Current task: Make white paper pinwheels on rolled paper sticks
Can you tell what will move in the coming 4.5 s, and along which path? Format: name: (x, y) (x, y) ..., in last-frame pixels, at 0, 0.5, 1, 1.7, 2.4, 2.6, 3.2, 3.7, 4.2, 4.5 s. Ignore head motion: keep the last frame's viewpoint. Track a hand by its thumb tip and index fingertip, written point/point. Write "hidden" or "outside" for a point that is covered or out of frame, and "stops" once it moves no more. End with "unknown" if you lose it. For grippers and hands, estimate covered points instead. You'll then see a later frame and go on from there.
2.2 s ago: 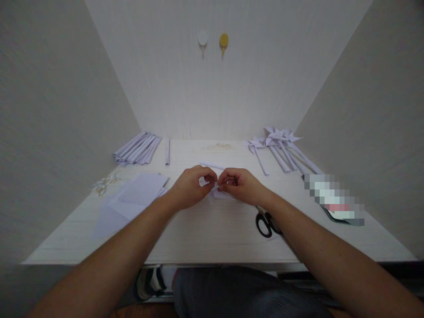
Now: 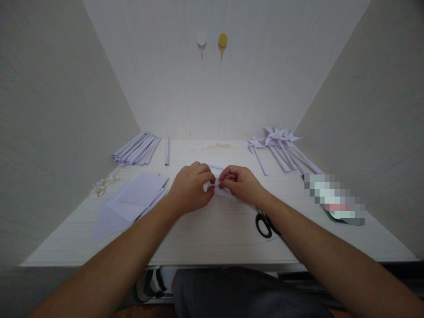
white paper pinwheel head: (217, 186) (218, 187) (217, 182) (218, 171) (219, 172) stops
left hand: (211, 186)/(213, 185) (211, 185)/(213, 186) (206, 172)/(209, 169) (218, 175)/(221, 176) (220, 184)/(221, 169) (217, 190)/(221, 171) (218, 193)/(224, 169) (219, 178)/(219, 175) (213, 178)/(219, 177) (213, 179)/(219, 179)
right hand: (221, 184)/(219, 182) (220, 185)/(219, 182) (223, 178)/(223, 175) (222, 173)/(226, 171) (226, 177)/(224, 176) (227, 179)/(224, 178) (229, 179)/(227, 178) (226, 180)/(224, 178) (225, 180)/(227, 175) (226, 179)/(227, 174)

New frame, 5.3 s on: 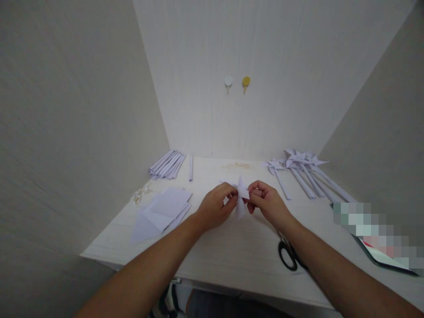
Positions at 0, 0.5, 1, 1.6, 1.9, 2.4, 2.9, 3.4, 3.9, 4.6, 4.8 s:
white paper pinwheel head: (241, 194) (241, 198) (242, 199) (239, 199) (240, 199) (240, 201) (240, 200) (241, 197) (242, 200) (242, 213) (241, 221)
left hand: (236, 197)/(240, 201) (235, 197)/(237, 201) (235, 199)/(238, 202) (234, 197)/(236, 202) (234, 198)/(236, 202) (235, 200)/(237, 205) (235, 200)/(236, 206) (242, 203)/(240, 207) (245, 209)/(240, 209) (241, 219)/(240, 218) (242, 224)/(237, 225)
right hand: (244, 198)/(250, 195) (244, 199)/(251, 194) (243, 199)/(248, 196) (241, 197)/(244, 200) (238, 196)/(242, 201) (238, 199)/(244, 205) (240, 199)/(245, 206) (248, 190)/(248, 192) (244, 197)/(247, 201) (243, 210)/(239, 194) (244, 221)/(240, 211)

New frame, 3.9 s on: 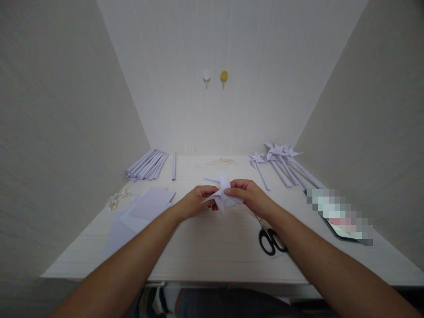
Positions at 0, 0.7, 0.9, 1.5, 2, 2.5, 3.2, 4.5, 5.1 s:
white paper pinwheel head: (223, 194) (223, 207) (222, 215) (222, 217) (221, 210) (220, 209) (220, 205) (222, 212) (218, 189)
left hand: (225, 203)/(222, 204) (222, 213)/(221, 213) (223, 219)/(219, 220) (227, 220)/(221, 224) (223, 213)/(221, 216) (221, 216)/(220, 215) (220, 213)/(216, 213) (220, 219)/(217, 219) (219, 194)/(213, 198)
right hand: (224, 192)/(228, 195) (224, 204)/(220, 189) (224, 215)/(221, 205) (224, 219)/(229, 210) (223, 209)/(223, 205) (224, 208)/(223, 204) (224, 207)/(221, 202) (220, 211)/(222, 207) (223, 191)/(224, 192)

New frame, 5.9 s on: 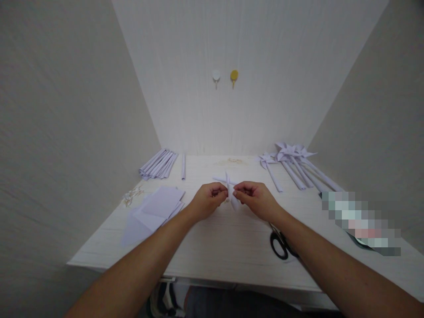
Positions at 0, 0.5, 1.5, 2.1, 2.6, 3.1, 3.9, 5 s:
white paper pinwheel head: (230, 190) (234, 192) (260, 197) (277, 194) (280, 184) (285, 171) (297, 166) (328, 160)
rolled white paper stick: (184, 166) (184, 166) (184, 166) (184, 166) (184, 166) (196, 165) (230, 164) (238, 171)
left hand: (229, 194)/(227, 198) (230, 193)/(231, 198) (232, 195)/(228, 199) (213, 186)/(212, 185) (174, 173)/(171, 168) unknown
right hand: (232, 192)/(231, 194) (232, 194)/(231, 194) (237, 196)/(235, 198) (237, 191)/(237, 196) (239, 189)/(241, 192) (242, 183)/(243, 188) (251, 173)/(253, 179) (258, 168)/(257, 174)

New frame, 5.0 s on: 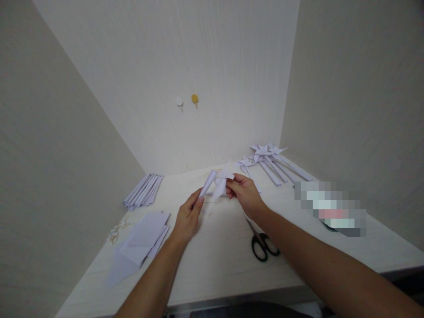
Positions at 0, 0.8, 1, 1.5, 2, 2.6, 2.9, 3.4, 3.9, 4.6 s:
white paper pinwheel head: (223, 180) (210, 184) (201, 190) (196, 193) (177, 170) (152, 178) (153, 176) (190, 208) (190, 208) (185, 213)
rolled white paper stick: (207, 186) (203, 190) (202, 192) (198, 194) (188, 199) (187, 198) (188, 196) (214, 171) (193, 182) (166, 206)
left hand: (204, 198)/(205, 189) (202, 199)/(205, 188) (202, 199)/(206, 189) (201, 198)/(204, 188) (193, 192)/(194, 190) (189, 189)/(188, 193) (192, 192)/(190, 192) (195, 196)/(193, 195) (197, 194)/(199, 194) (184, 190)/(188, 193)
right hand: (222, 180)/(225, 184) (219, 184)/(222, 188) (218, 186)/(222, 191) (216, 185)/(218, 190) (209, 196)/(214, 198) (206, 214)/(212, 214) (207, 211)/(212, 212) (225, 188)/(229, 193) (213, 201)/(217, 204) (214, 203)/(213, 204)

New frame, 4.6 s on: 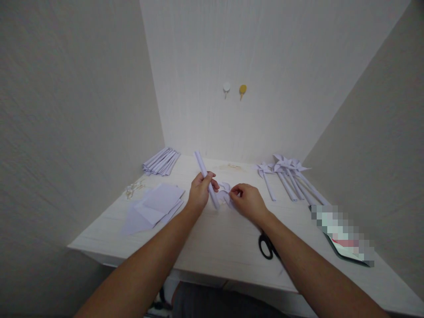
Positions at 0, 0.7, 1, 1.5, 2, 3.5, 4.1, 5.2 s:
white paper pinwheel head: (225, 193) (233, 188) (237, 182) (247, 185) (253, 185) (254, 189) (252, 187) (249, 186)
rolled white paper stick: (207, 180) (205, 173) (215, 174) (221, 176) (222, 177) (224, 179) (224, 180) (220, 179)
left hand: (214, 172)/(214, 176) (216, 175)/(212, 178) (227, 182)/(222, 185) (233, 185)/(229, 185) (236, 187)/(230, 187) (232, 190)/(230, 194) stops
right hand: (231, 194)/(230, 194) (240, 187)/(238, 189) (241, 186)/(241, 185) (241, 190)/(239, 189) (241, 190)/(240, 190) (237, 194)/(243, 188) (231, 195)/(236, 188) (232, 193)/(235, 189)

